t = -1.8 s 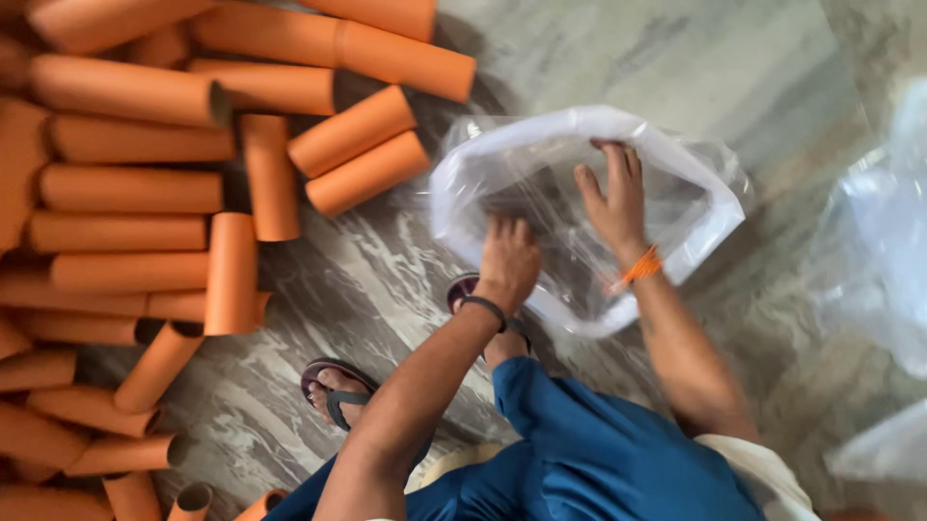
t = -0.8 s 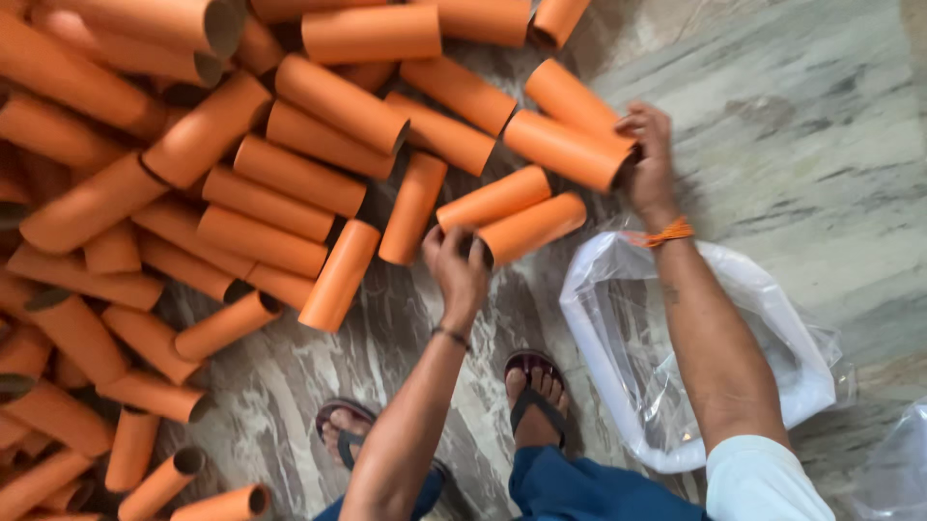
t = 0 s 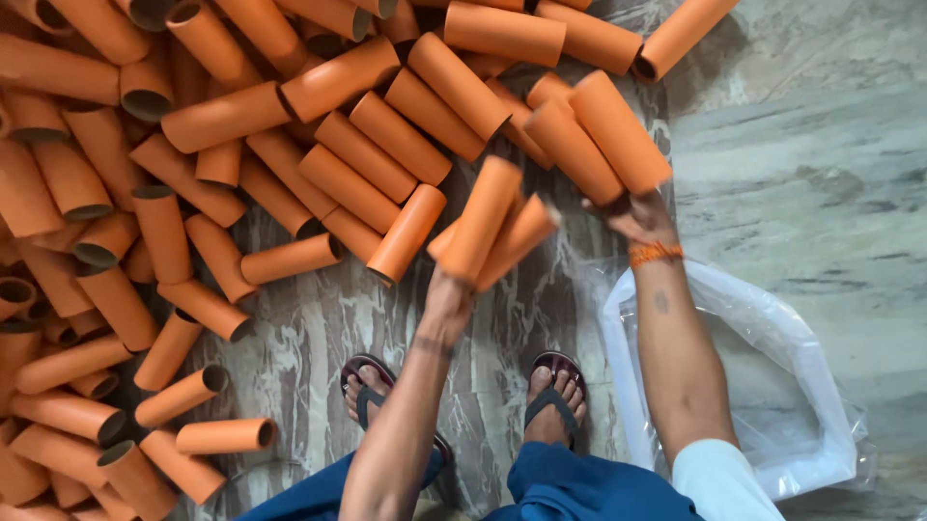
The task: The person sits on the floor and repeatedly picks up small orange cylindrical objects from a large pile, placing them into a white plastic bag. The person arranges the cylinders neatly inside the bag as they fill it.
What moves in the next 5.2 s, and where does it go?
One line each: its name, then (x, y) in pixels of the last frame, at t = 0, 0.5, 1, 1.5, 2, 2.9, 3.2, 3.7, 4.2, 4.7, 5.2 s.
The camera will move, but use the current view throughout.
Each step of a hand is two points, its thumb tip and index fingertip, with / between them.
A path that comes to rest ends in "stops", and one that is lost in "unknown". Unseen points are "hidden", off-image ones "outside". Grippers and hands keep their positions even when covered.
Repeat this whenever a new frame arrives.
bunch of orange tubes: (490, 227) (432, 243) (337, 225) (397, 190) (457, 230) (512, 403) (516, 424) (557, 385) (544, 302) (629, 399) (669, 329)
bunch of orange tubes: (598, 137) (564, 139) (530, 103) (520, 97) (499, 96) outside outside outside outside (734, 342) (824, 420)
left hand: (470, 263)/(465, 243) (403, 269)/(395, 253) (290, 246)/(293, 224) (356, 188)/(365, 165) (425, 221)/(432, 213) (485, 369)/(501, 356) (499, 420)/(516, 423) (526, 368)/(541, 358) (530, 297)/(546, 283) (547, 381)/(576, 360) (676, 346)/(671, 342)
right hand: (642, 176)/(606, 158) (598, 177)/(583, 149) (571, 123)/(547, 118) (541, 133)/(538, 104) (504, 149)/(512, 125) outside outside outside outside (721, 375)/(727, 352) (801, 436)/(809, 408)

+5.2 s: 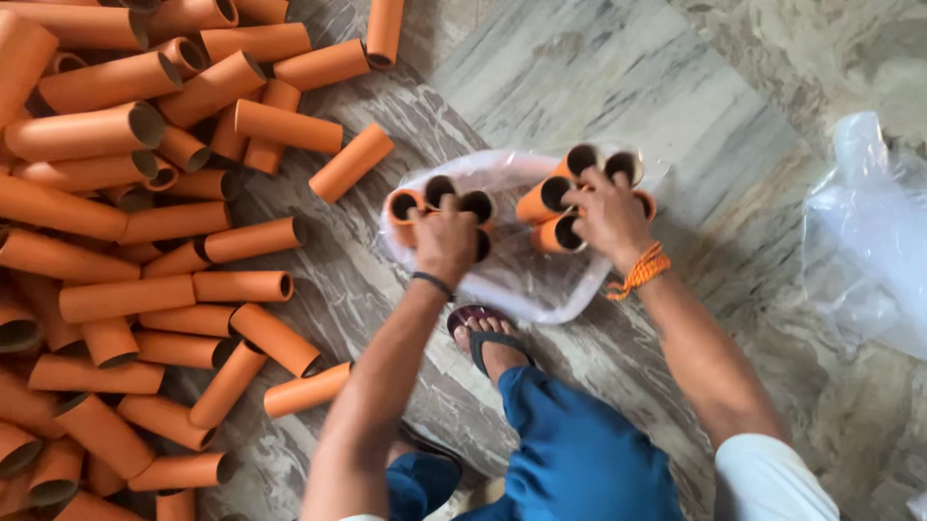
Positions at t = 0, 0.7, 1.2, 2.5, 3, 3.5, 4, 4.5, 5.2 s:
white translucent plastic bag: (519, 232) (519, 232) (519, 232) (514, 227) (510, 220) (514, 234) (524, 226) (509, 216) (506, 211)
bunch of orange tubes: (440, 214) (424, 212) (466, 194) (446, 223) stops
bunch of orange tubes: (582, 195) (579, 150) (565, 176) (544, 189) stops
left hand: (461, 224)/(461, 224) (444, 220)/(453, 216) (508, 256)/(506, 235) (428, 180)/(405, 183) (419, 172)/(404, 173) (416, 264)/(387, 254) (399, 274)/(388, 260) (382, 251)/(367, 230) (383, 253)/(368, 234)
right hand: (582, 217)/(567, 195) (578, 172)/(567, 151) (547, 252)/(542, 228) (593, 138)/(597, 142) (599, 136)/(599, 132) (621, 202)/(633, 187) (655, 200)/(676, 185) (604, 189)/(611, 153) (539, 211)/(554, 154)

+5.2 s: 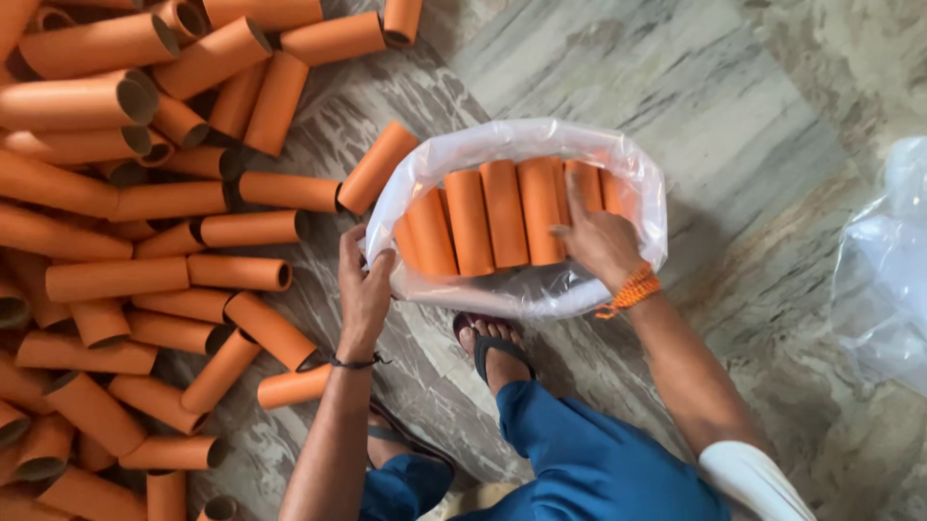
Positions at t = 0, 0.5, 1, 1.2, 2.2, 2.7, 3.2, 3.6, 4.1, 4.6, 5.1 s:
bunch of orange tubes: hidden hidden hidden hidden (213, 423) (218, 390) (236, 410) (179, 398) (198, 386) (216, 425) (232, 450)
bunch of orange tubes: hidden hidden hidden hidden (292, 136) (212, 192) (219, 227) (229, 258) (307, 334) (176, 322) (146, 329)
left hand: (387, 254)/(372, 232) (374, 258)/(354, 238) (374, 274)/(351, 253) (343, 337)/(323, 301) (238, 453)/(206, 440) (207, 411)/(194, 399) (220, 447)/(221, 431) (207, 429)/(208, 416) (220, 412)/(220, 399) (229, 463)/(230, 458) (225, 495)/(222, 484)
right hand: (551, 222)/(574, 164) (508, 235)/(520, 179) (486, 231)/(497, 189) (445, 261)/(448, 218) (319, 169)/(287, 123) (251, 188)/(233, 201) (227, 219)/(232, 226) (259, 265)/(255, 261) (331, 333)/(323, 324) (233, 354)/(224, 344) (186, 326)/(184, 323)

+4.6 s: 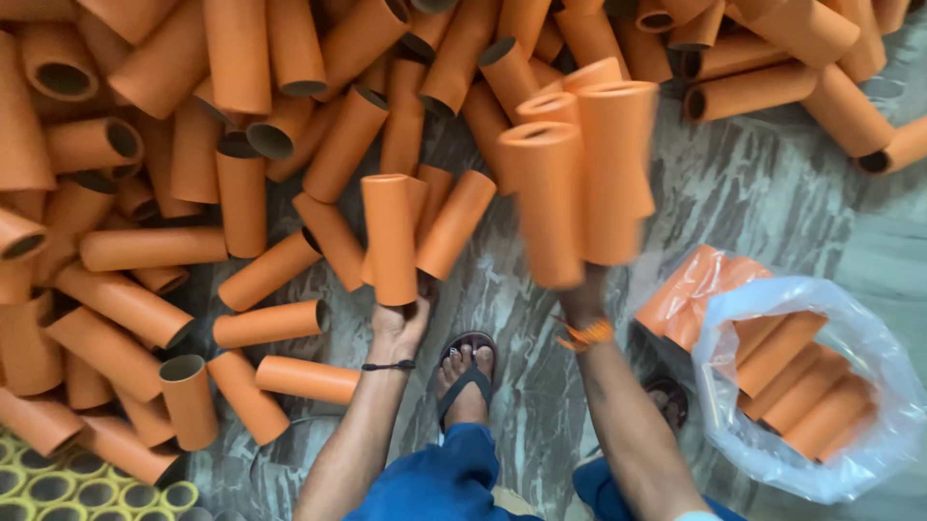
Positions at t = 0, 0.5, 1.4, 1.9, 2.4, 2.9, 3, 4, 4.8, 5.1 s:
white translucent plastic bag: (789, 376) (789, 376) (789, 376) (789, 376) (789, 376) (789, 376) (789, 376) (812, 391) (787, 339) (807, 353)
bunch of orange tubes: (413, 232) (412, 268) (464, 305) (838, 510) (886, 374) outside (881, 377) (869, 379) (922, 354) outside
bunch of orange tubes: (579, 174) (540, 140) (638, 363) outside outside outside (898, 440) (899, 452) (899, 452) (878, 399)
left hand: (396, 272)/(398, 270) (384, 300)/(379, 284) (483, 326)/(489, 322) outside/(831, 514) (856, 446)/(882, 440) outside outside/(873, 283) (813, 334)/(813, 312) (907, 419)/outside outside
right hand: (594, 252)/(575, 227) (586, 187)/(577, 178) (631, 379)/(616, 356) outside (868, 459)/(899, 454) outside outside outside outside outside

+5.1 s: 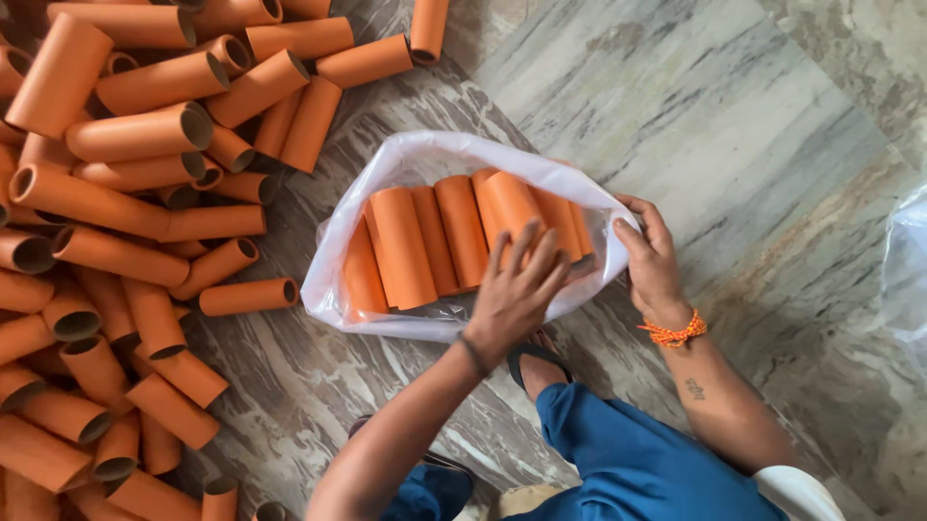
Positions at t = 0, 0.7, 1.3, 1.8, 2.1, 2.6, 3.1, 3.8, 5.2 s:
white translucent plastic bag: (471, 236) (456, 235) (457, 232) (446, 241) (453, 210) (458, 212) (441, 208) (417, 104) (417, 104)
bunch of orange tubes: (403, 249) (392, 245) (382, 253) stops
bunch of orange tubes: (514, 220) (516, 219) (519, 213) (487, 229) stops
left hand: (564, 281)/(567, 253) (407, 306)/(418, 252) (580, 241)/(594, 208) (356, 251)/(344, 242) (302, 297)/(294, 285) (251, 335)/(262, 314) (194, 353)/(185, 346) (159, 512)/(115, 498) outside
right hand: (616, 224)/(614, 203) (610, 214)/(606, 190) (621, 210)/(617, 183) (616, 202)/(580, 196) (574, 220)/(561, 187) (557, 195)/(547, 195) (593, 186)/(594, 173) (456, 327)/(438, 299) outside

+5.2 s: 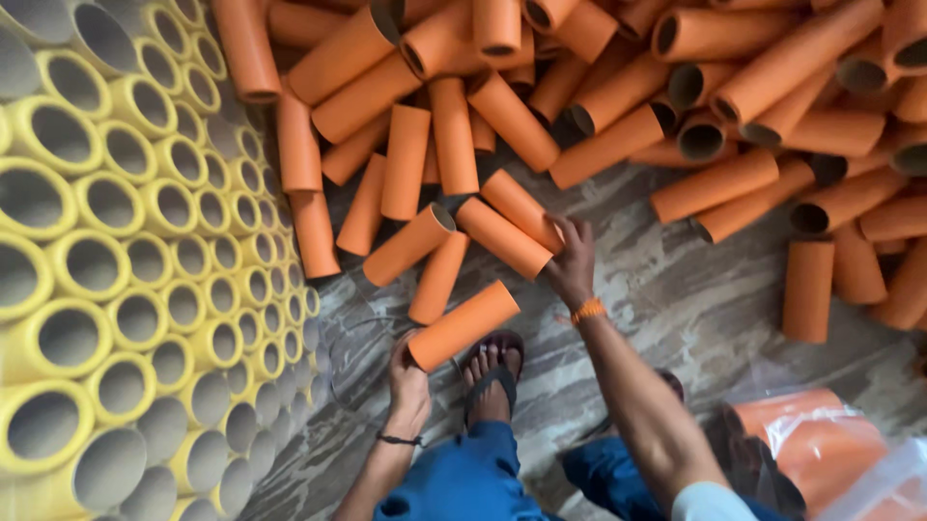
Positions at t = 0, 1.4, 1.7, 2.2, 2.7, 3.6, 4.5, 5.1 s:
bunch of orange tubes: (462, 326) (381, 205) (339, 248) (400, 202) (427, 226) (512, 264) outside outside
bunch of orange tubes: (511, 224) (599, 171) (534, 148) (509, 133) (503, 125) (635, 324) outside outside
left hand: (423, 340)/(421, 327) (368, 254)/(371, 239) (325, 284)/(327, 267) (382, 241)/(392, 229) (402, 257)/(414, 246) (521, 294)/(532, 288) outside outside
right hand: (550, 249)/(559, 212) (593, 208)/(583, 193) (570, 167)/(552, 163) (493, 195)/(510, 174) (496, 180)/(512, 173) (633, 358)/(625, 353) outside outside

